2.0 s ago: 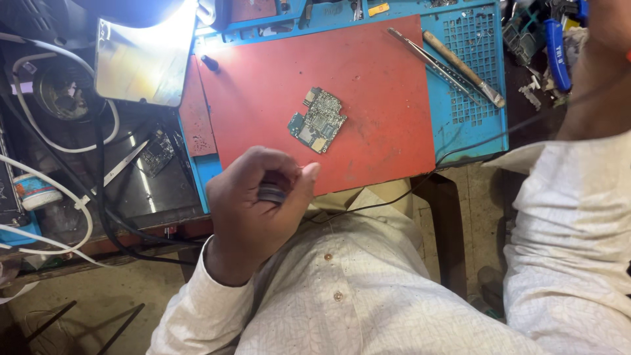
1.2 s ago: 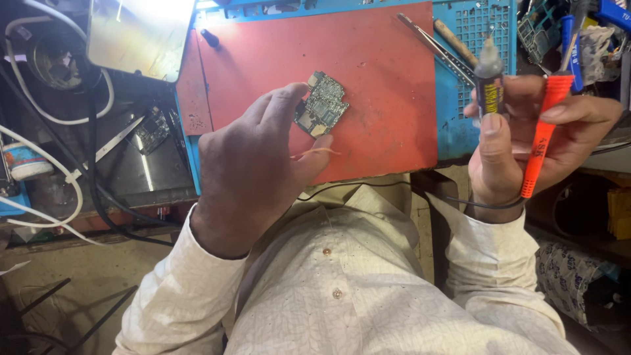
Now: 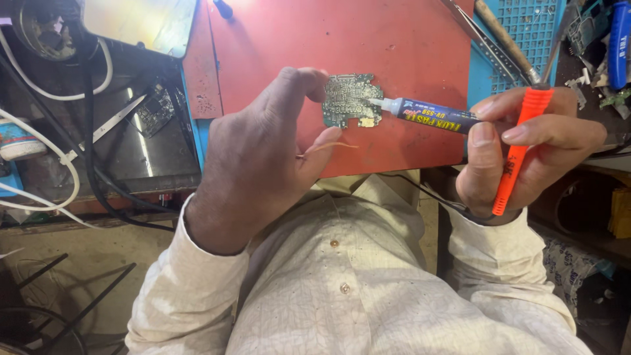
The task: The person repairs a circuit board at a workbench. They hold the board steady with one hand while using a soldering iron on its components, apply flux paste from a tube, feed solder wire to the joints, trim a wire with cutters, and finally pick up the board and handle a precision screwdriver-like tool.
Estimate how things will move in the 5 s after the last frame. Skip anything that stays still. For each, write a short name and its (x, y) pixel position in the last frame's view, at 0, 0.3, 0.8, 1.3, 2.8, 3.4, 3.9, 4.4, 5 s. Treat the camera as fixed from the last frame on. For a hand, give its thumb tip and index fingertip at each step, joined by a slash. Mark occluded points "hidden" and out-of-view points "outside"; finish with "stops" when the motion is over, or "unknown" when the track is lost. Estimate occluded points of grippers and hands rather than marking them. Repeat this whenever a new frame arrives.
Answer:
orange soldering iron: (525, 128) (504, 116) (490, 112) (487, 113) (611, 121) (416, 175) (425, 138) (406, 138) (378, 127)
flux paste tube: (434, 115) (430, 118) (429, 118) (429, 118) (613, 21) (572, 22) stops
blue spool of copper solder wick: (315, 148) (304, 149) (294, 145) (290, 146) (266, 155) (310, 176) (330, 141) (316, 69) (312, 53)
left hand: (342, 139)/(315, 88) (338, 129)/(304, 94) (331, 126)/(296, 94) (329, 128)/(292, 95) (320, 129)/(293, 127) (336, 174)/(322, 165) (322, 157)/(317, 144) (312, 90)/(306, 79) (309, 72)/(301, 64)
right hand: (489, 124)/(528, 120) (467, 112)/(502, 109) (456, 107)/(486, 109) (452, 109)/(481, 111) (555, 68)/(583, 53) (367, 170)/(417, 154) (382, 143)/(416, 125) (374, 116)/(379, 94) (357, 107)/(353, 91)

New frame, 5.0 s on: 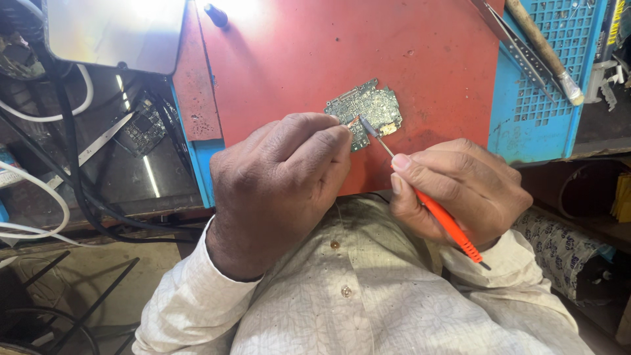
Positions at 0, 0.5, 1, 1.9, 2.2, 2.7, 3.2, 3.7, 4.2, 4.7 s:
orange soldering iron: (426, 200) (426, 191) (416, 178) (422, 170) (422, 166) (420, 166) (420, 165) (424, 160) stops
blue spool of copper solder wick: (353, 123) (353, 117) (344, 105) (350, 103) stops
left hand: (348, 143)/(341, 139) (346, 129)/(341, 126) (341, 124)/(338, 111) (337, 117)/(334, 114) (336, 113)/(337, 111) (340, 115)/(339, 111) (339, 116)/(334, 113) stops
right hand: (398, 170)/(398, 160) (389, 164)/(399, 157) (385, 158)/(391, 145) (390, 152)/(402, 139) (390, 155)/(401, 140) (394, 152)/(405, 137) (394, 152)/(403, 139) (395, 146)/(405, 132) stops

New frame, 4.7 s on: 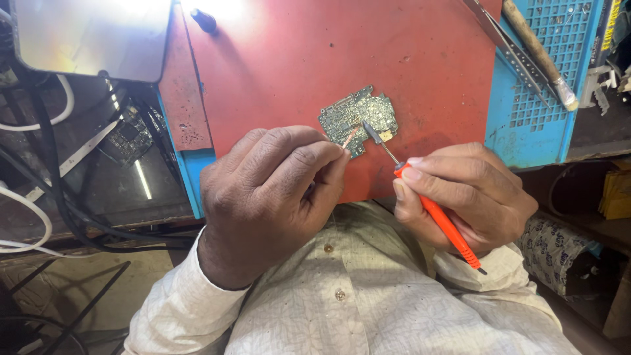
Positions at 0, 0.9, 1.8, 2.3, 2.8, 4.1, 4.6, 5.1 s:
orange soldering iron: (426, 200) (423, 189) (430, 191) (425, 196) (418, 194) (408, 188) (403, 190) (403, 195)
blue spool of copper solder wick: (348, 140) (310, 180) (305, 172) (301, 177) (298, 174) (289, 171) (290, 171) (286, 175)
left hand: (339, 154)/(329, 152) (341, 145)/(333, 136) (323, 170)/(323, 129) (314, 169)/(320, 137) (311, 167)/(317, 134) (297, 162)/(308, 133) (299, 159)/(310, 130) (297, 162)/(307, 139)
right hand: (393, 176)/(406, 169) (395, 172)/(408, 161) (398, 178)/(411, 166) (391, 177)/(403, 164) (388, 173)/(399, 163) (376, 172)/(386, 158) (374, 174)/(382, 159) (375, 177)/(383, 165)

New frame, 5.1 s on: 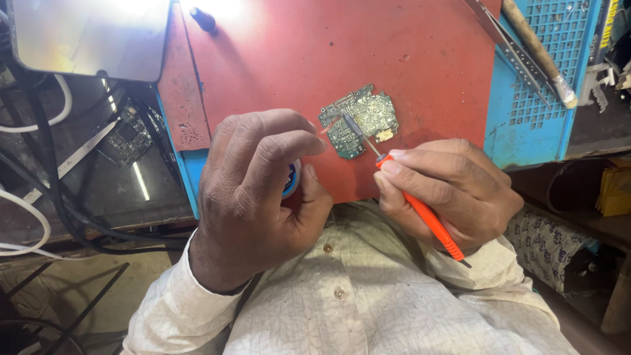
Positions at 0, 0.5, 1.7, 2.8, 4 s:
orange soldering iron: (408, 197) (417, 198) (421, 205) (416, 207) (409, 205)
blue spool of copper solder wick: (291, 178) (297, 182) (334, 140) (337, 148) (330, 152)
left hand: (301, 165)/(313, 142) (309, 166)/(321, 146) (303, 180)/(322, 162) (306, 184)/(323, 173) (304, 180)/(319, 174)
right hand: (379, 179)/(388, 168) (386, 178)/(396, 168) (391, 177)/(401, 173) (385, 187)/(396, 180) (377, 186)/(386, 179)

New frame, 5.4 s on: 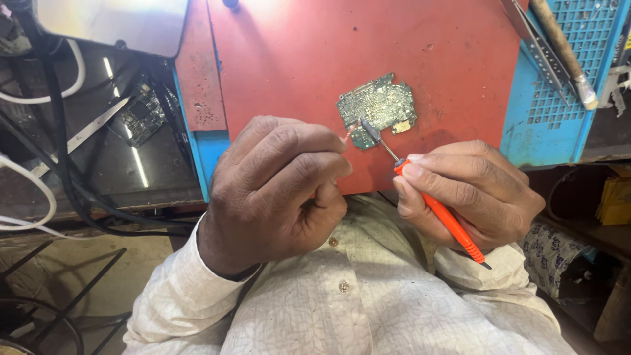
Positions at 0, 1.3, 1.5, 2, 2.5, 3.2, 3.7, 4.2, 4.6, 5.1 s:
orange soldering iron: (428, 197) (432, 197) (428, 195) (421, 196) (417, 195) (415, 191) (406, 191) (396, 184) (396, 192) (402, 199)
blue spool of copper solder wick: (348, 135) (355, 132) (354, 133) (349, 133) (306, 190) (299, 188) (289, 184) (286, 184) stops
left hand: (324, 166)/(337, 166) (329, 166)/(342, 163) (329, 167)/(339, 164) (325, 166)/(335, 164) (321, 159)/(334, 155) (323, 151)/(327, 153) (317, 145)/(320, 147) (313, 148)/(316, 151) (310, 148)/(313, 153) (309, 150)/(311, 155)
right hand: (398, 184)/(408, 172) (397, 177)/(409, 166) (399, 183)/(410, 171) (391, 179)/(402, 167) (388, 182)/(398, 169) (384, 176)/(395, 162) (375, 171)/(381, 160) (370, 172)/(377, 159) (365, 174)/(374, 161) (372, 177)/(380, 168)

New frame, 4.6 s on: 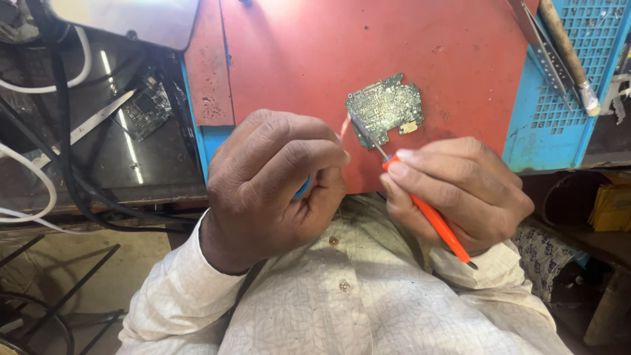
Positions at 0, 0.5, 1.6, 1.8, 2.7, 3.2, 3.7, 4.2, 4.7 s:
orange soldering iron: (414, 196) (420, 203) (467, 237) (465, 237) (463, 223) (472, 216) (462, 220) (458, 223) (469, 228)
blue spool of copper solder wick: (303, 187) (301, 189) (343, 209) (406, 162) (407, 153) (405, 147) (406, 148) (405, 150) (408, 155)
left hand: (329, 150)/(335, 155) (328, 151)/(333, 157) (368, 170)/(380, 172) (380, 172)/(386, 171) (395, 165)/(411, 128) (392, 162)/(393, 153) (392, 159)/(393, 154) (390, 160)/(394, 151) (388, 166)/(388, 168)
right hand: (381, 177)/(394, 164) (388, 180)/(399, 172) (433, 204)/(452, 199) (433, 204)/(450, 202) (434, 192)/(449, 190) (439, 192)/(459, 187) (431, 192)/(448, 188) (426, 199)/(445, 193) (441, 207)/(459, 200)

